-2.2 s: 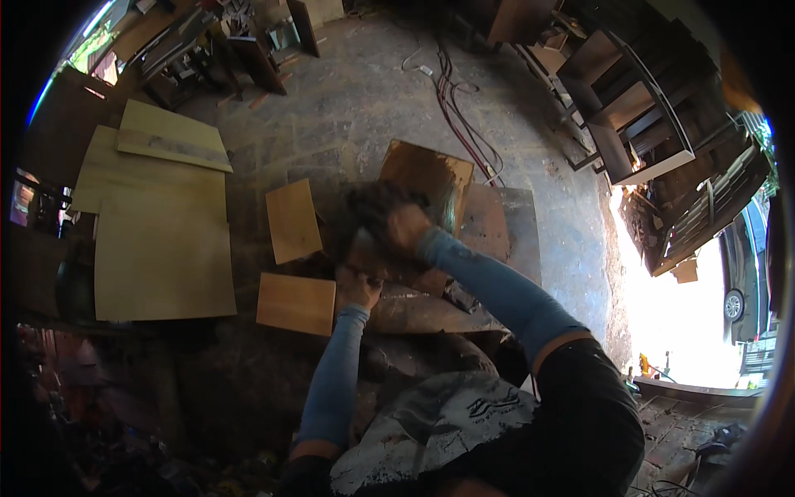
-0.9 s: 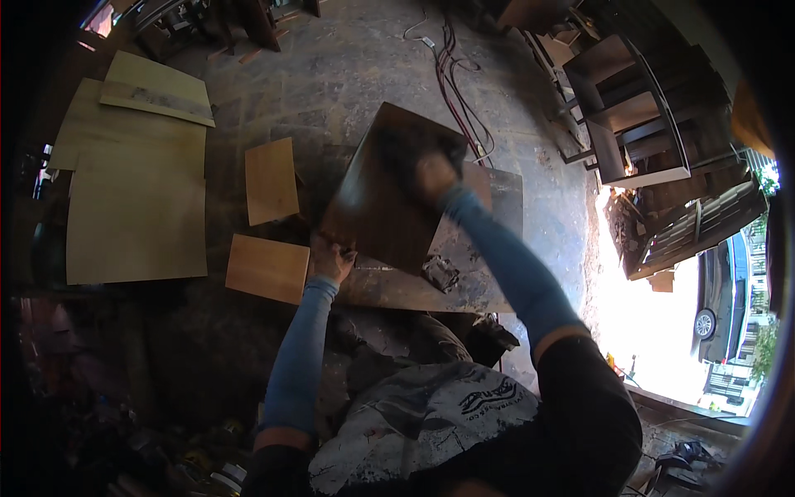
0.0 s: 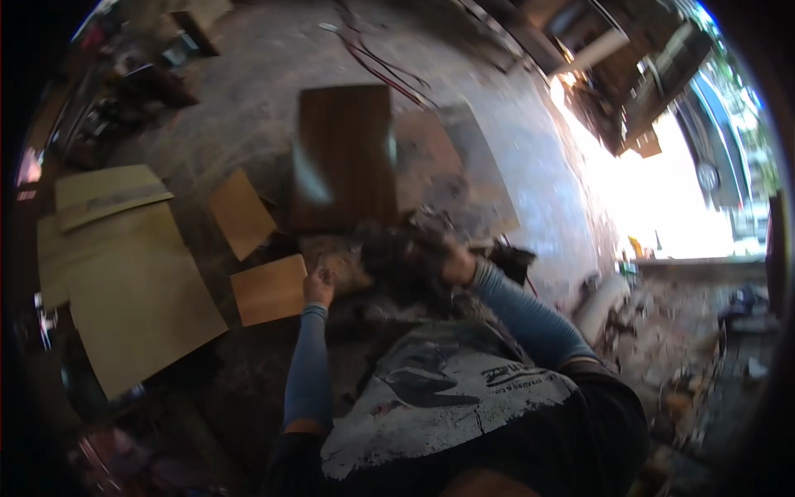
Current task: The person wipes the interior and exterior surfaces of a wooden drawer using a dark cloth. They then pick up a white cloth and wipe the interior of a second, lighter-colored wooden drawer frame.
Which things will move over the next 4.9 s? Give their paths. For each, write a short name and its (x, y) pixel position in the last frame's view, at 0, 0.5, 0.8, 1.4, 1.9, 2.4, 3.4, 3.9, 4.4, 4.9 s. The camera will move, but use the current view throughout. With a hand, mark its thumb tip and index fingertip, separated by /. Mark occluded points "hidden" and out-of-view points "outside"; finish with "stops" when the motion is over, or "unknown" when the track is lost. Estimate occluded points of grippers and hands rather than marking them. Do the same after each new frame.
dark stained wooden drawer: (344, 155) (344, 155) (344, 155) (344, 155) (344, 155) (344, 155) (344, 155) (344, 155) (351, 161) (460, 164)
dark stain-soaked rag: (404, 258) (485, 212) (478, 205) stops
grey ribbed cloth: (431, 221) (431, 221) (431, 221) (430, 210) (463, 270) (471, 240) (481, 314) (476, 316) (461, 267) (482, 291)
left hand: (328, 273)/(325, 262) (320, 390)/(316, 386) (347, 363)/(337, 356) (326, 366)/(323, 357) (318, 318)/(315, 309) (311, 267)/(304, 255) (257, 142)/(290, 153) (285, 111)/(303, 131) (300, 96)/(314, 115) (389, 28)/(426, 72)
right hand: (409, 254)/(397, 234) (482, 212)/(483, 203) (450, 224)/(446, 212) (438, 206)/(436, 196) (463, 265)/(456, 250) (470, 223)/(468, 215) (480, 312)/(479, 300) (482, 311)/(485, 299) (468, 275)/(465, 253) (489, 290)/(486, 272)

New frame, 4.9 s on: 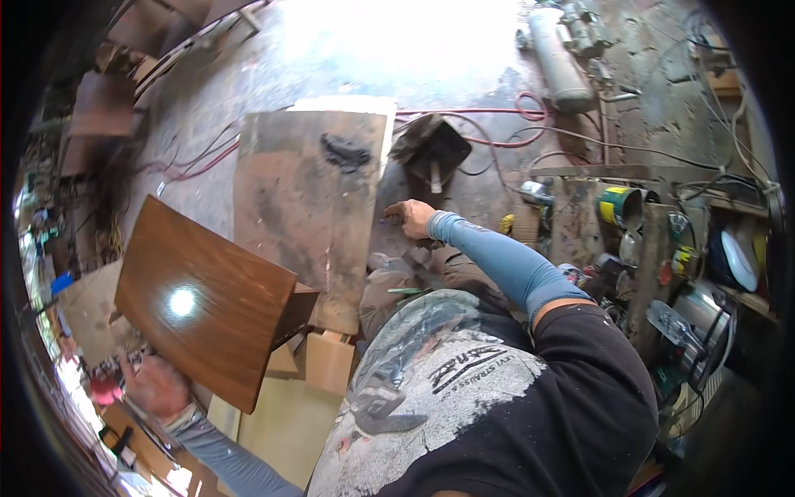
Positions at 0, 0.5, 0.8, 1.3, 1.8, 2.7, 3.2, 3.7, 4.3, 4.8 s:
dark stained wooden drawer: (209, 298) (354, 5) outside (513, 34) (507, 35) (505, 49) stops
light unfinished wooden drawer: (329, 362) (329, 362) (329, 362) (329, 362) (329, 362) (329, 362) (335, 361) (316, 395) (233, 358) (257, 228)
grey ribbed cloth: (404, 230) (524, 195) (551, 197) (556, 147) (550, 169) (375, 170) (332, 201) (332, 201) (342, 187) (383, 136)
left hand: (122, 354)/(141, 337) (156, 11)/(214, 8) outside (483, 3)/(489, 21) (486, 10)/(472, 19) (380, 390)/(381, 391) (349, 366)/(356, 359) (324, 408)/(334, 401) (234, 434)/(252, 415) (235, 307)/(245, 298)
right hand: (405, 225)/(387, 213) (529, 174)/(526, 152) (560, 183)/(561, 164) (561, 130)/(561, 117) (559, 156)/(560, 141) (372, 180)/(358, 168) (437, 177)/(419, 167) (391, 262)/(382, 251) (357, 207)/(363, 202) (398, 163)/(386, 148)

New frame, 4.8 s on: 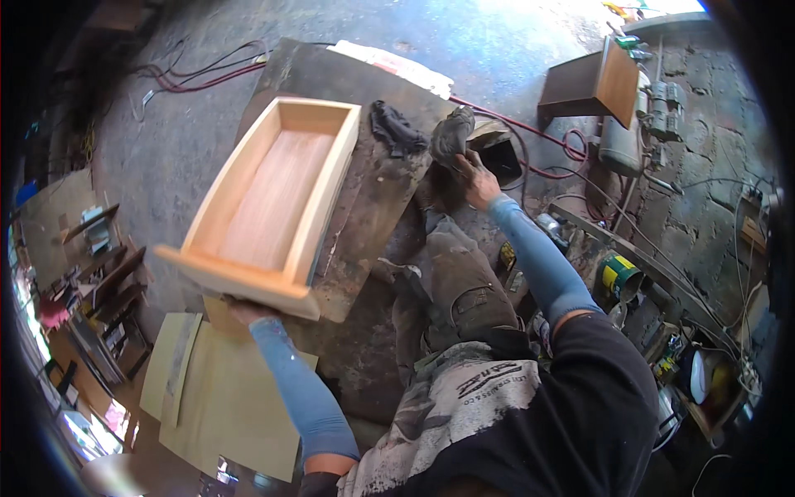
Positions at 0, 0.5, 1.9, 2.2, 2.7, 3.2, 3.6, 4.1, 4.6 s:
light unfinished wooden drawer: (267, 199) (301, 197) (303, 189) stops
grey ribbed cloth: (452, 137) (439, 112) stops
left hand: (223, 293)/(233, 277) (253, 281)/(269, 270) (318, 341)/(317, 336) (324, 358)/(323, 353) (324, 353)/(325, 347) (451, 378)/(450, 375) (401, 373)/(404, 363) (384, 380)/(387, 368) (372, 346)/(372, 336)
right hand: (461, 176)/(453, 154) (484, 192)/(475, 180) (483, 406)/(474, 396) (489, 410)/(482, 405) (528, 290)/(526, 290) (454, 211)/(459, 192) (416, 332)/(417, 311) (441, 369)/(428, 363) (435, 316)/(430, 306)

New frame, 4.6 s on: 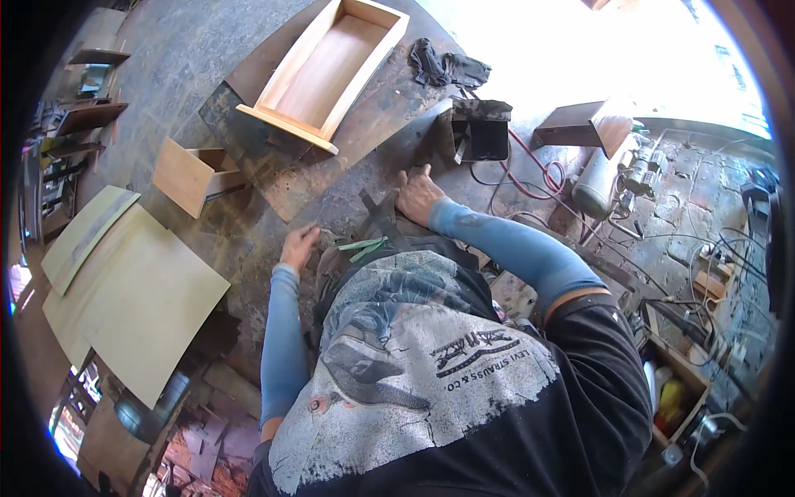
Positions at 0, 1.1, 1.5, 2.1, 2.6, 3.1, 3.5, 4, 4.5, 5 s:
white cloth: hidden (445, 174) (311, 131) (299, 172) (379, 174) (395, 152) (428, 200) (545, 103) (347, 177) (377, 143)
white plastic bag: hidden (465, 137) (484, 130) (495, 139) (493, 128) (507, 159) (492, 209) (540, 228) (560, 418) outside
left hand: (319, 229)/(320, 225) (451, 161)/(448, 152) (297, 115)/(307, 104) (282, 162)/(289, 148) (396, 153)/(399, 138) (417, 141)/(434, 134) (469, 206)/(470, 196) (619, 95)/(626, 90) (391, 150)/(393, 159) (424, 129)/(427, 136)
right hand: (404, 206)/(401, 199) (478, 147)/(469, 144) (487, 144)/(476, 140) (497, 145)/(493, 132) (504, 131)/(489, 126) (547, 166)/(544, 157) (517, 214)/(519, 200) (558, 234)/(553, 204) (530, 415)/(552, 425) outside

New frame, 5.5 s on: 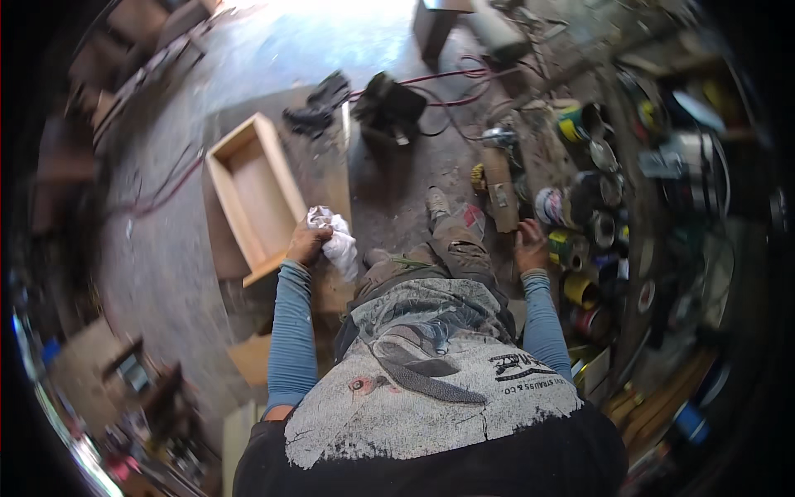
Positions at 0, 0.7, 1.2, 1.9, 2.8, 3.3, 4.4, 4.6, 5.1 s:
light unfinished wooden drawer: (257, 195) (257, 195) (257, 195) (257, 195) (257, 195) (257, 195) (273, 185) (269, 197) (265, 191)
dark stain-soaked rag: (307, 121) (307, 121) (401, 123) hidden (432, 114) (404, 130) (423, 101) (406, 101) (245, 219)
white cloth: (334, 241) (370, 314) (359, 289) (390, 225) (336, 183) stops
left hand: (329, 229)/(331, 210) (361, 318)/(354, 315) (340, 292)/(336, 290) (379, 222)/(386, 222) (351, 276)/(351, 277) (270, 263)/(269, 277) (258, 256)/(251, 262) (248, 255)/(250, 260) (248, 255)/(258, 263)
right hand: (531, 232)/(533, 224) (329, 123)/(321, 106) (410, 115)/(399, 109) (423, 122)/(421, 120) (426, 113)/(430, 108) (409, 125)/(412, 118) (417, 99)/(417, 96) (402, 92)/(398, 97) (249, 218)/(239, 222)

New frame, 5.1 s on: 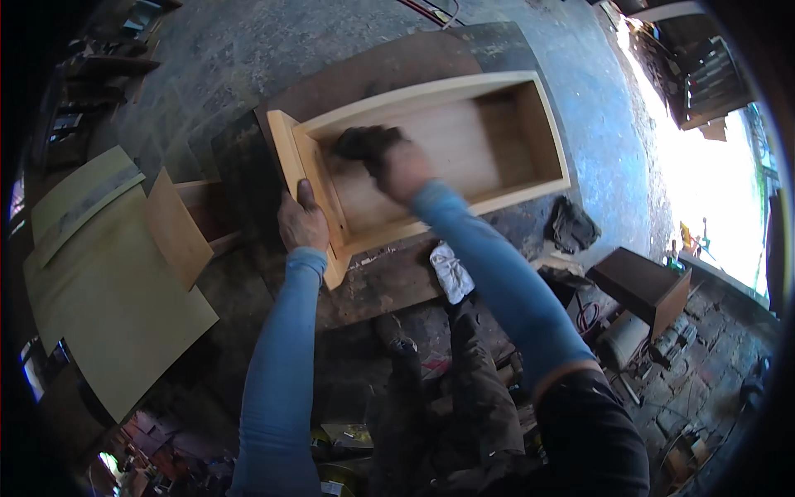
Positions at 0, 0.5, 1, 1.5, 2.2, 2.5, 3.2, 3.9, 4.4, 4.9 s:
dark stain-soaked rag: (366, 145) (382, 156) (397, 159) (365, 150) (491, 122) (508, 132) (511, 115) (502, 108) (503, 104) (517, 106)
left hand: (304, 181)/(298, 191) (322, 179)/(314, 191) (318, 190)/(309, 201) (317, 181)/(309, 193) (313, 188)/(306, 196) (309, 190)/(302, 198) (306, 192)/(298, 198) (301, 188)/(285, 197) (297, 191)/(280, 202) (311, 186)/(295, 197)
right hand: (374, 164)/(361, 144) (419, 155)/(421, 142) (419, 167)/(420, 152) (356, 172)/(348, 155) (486, 129)/(491, 129) (498, 137)/(502, 140) (495, 112)/(494, 119) (498, 102)/(502, 105) (502, 96)/(500, 94) (506, 125)/(509, 118)

